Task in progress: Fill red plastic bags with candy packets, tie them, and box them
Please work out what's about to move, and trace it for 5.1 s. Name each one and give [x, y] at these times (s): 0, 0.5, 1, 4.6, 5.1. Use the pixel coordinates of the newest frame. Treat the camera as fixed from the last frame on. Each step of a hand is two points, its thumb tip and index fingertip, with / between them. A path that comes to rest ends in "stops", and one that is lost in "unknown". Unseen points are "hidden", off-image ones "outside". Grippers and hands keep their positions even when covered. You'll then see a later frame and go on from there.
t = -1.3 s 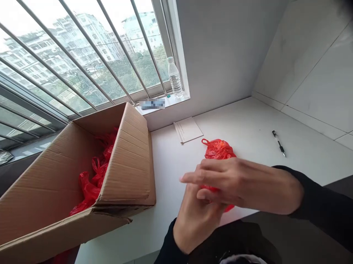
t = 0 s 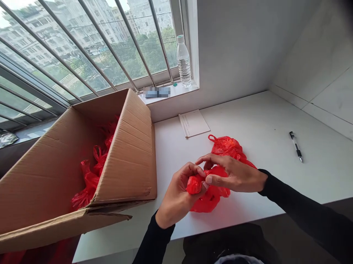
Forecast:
red plastic bag of candy packets: [208, 194] [212, 189] [208, 186] [111, 133] [111, 133]
red plastic bag of candy packets: [228, 149] [228, 149] [228, 149] [228, 152] [228, 168]
left hand: [210, 187]/[204, 181] [193, 175]/[203, 163] [179, 194]/[182, 184] [193, 183]/[193, 179] [216, 172]/[217, 159]
right hand: [207, 182]/[197, 166] [201, 167]/[201, 172] [225, 158]/[224, 158] [234, 161]/[234, 149] [234, 172]/[230, 162]

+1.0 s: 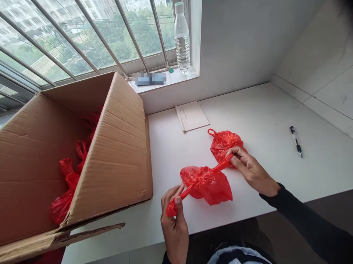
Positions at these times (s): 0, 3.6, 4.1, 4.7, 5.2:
red plastic bag of candy packets: [207, 184] [90, 129] stops
red plastic bag of candy packets: [226, 144] [229, 148] [229, 166] [221, 179] [224, 178]
left hand: [178, 198]/[181, 186] [196, 187]/[194, 181] [218, 171]/[218, 156] [197, 179]/[194, 171] [198, 180]/[197, 172]
right hand: [229, 156]/[227, 157] [236, 158]/[235, 145] [236, 170]/[231, 159] [245, 177]/[237, 163] [252, 169]/[251, 171]

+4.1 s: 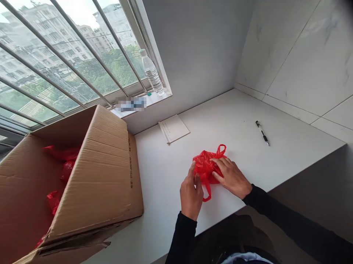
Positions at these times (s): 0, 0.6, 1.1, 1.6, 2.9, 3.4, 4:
red plastic bag of candy packets: [207, 168] [199, 181] [199, 180] [194, 181] [192, 194] [188, 189] [192, 186]
left hand: [197, 175]/[196, 161] [178, 186]/[177, 179] [178, 187]/[176, 179] [169, 200]/[170, 188] [168, 191]/[171, 197] [169, 187]/[174, 192] [168, 185]/[172, 207]
right hand: [215, 171]/[210, 161] [220, 175]/[212, 164] [221, 166]/[222, 168] [233, 168]/[234, 158] [192, 189]/[196, 185] unknown

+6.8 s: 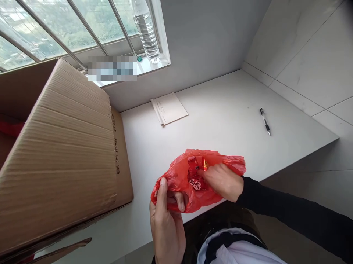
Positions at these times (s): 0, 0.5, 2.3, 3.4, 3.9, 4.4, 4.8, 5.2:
red plastic bag of candy packets: [194, 180] [195, 179] [200, 178] [200, 175] [202, 176] stops
left hand: [169, 178]/[174, 204] [169, 177]/[176, 203] [169, 176]/[176, 203] [165, 176]/[173, 199] [171, 174]/[180, 199] [171, 175]/[180, 200] [171, 173]/[180, 197] [174, 172]/[182, 196]
right hand: [212, 177]/[207, 180] [211, 168]/[202, 167] [217, 180]/[211, 186] [215, 173]/[203, 168] [216, 169]/[206, 165] [216, 176]/[210, 175] [218, 174]/[208, 168] [214, 169]/[204, 160]

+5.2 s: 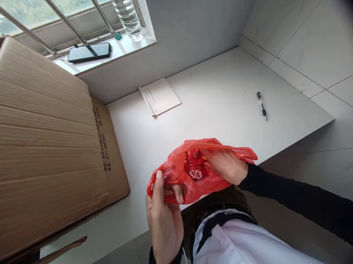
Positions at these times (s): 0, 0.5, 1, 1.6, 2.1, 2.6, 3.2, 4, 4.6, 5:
red plastic bag of candy packets: [196, 169] [195, 169] [195, 170] [196, 170] [198, 169] [198, 166] [193, 168] [190, 198] [144, 224] [156, 181]
left hand: [163, 170]/[172, 194] [161, 171]/[170, 197] [158, 171]/[168, 197] [163, 170]/[173, 193] [163, 169]/[172, 192] [161, 169]/[171, 193] [164, 177]/[163, 186] [80, 240]/[103, 230] unknown
right hand: [207, 160]/[197, 151] [199, 170]/[184, 165] [204, 170]/[197, 170] [209, 173]/[197, 173] [218, 174]/[202, 172] [218, 160]/[203, 155] [231, 171]/[211, 158] [284, 132]/[274, 129] unknown

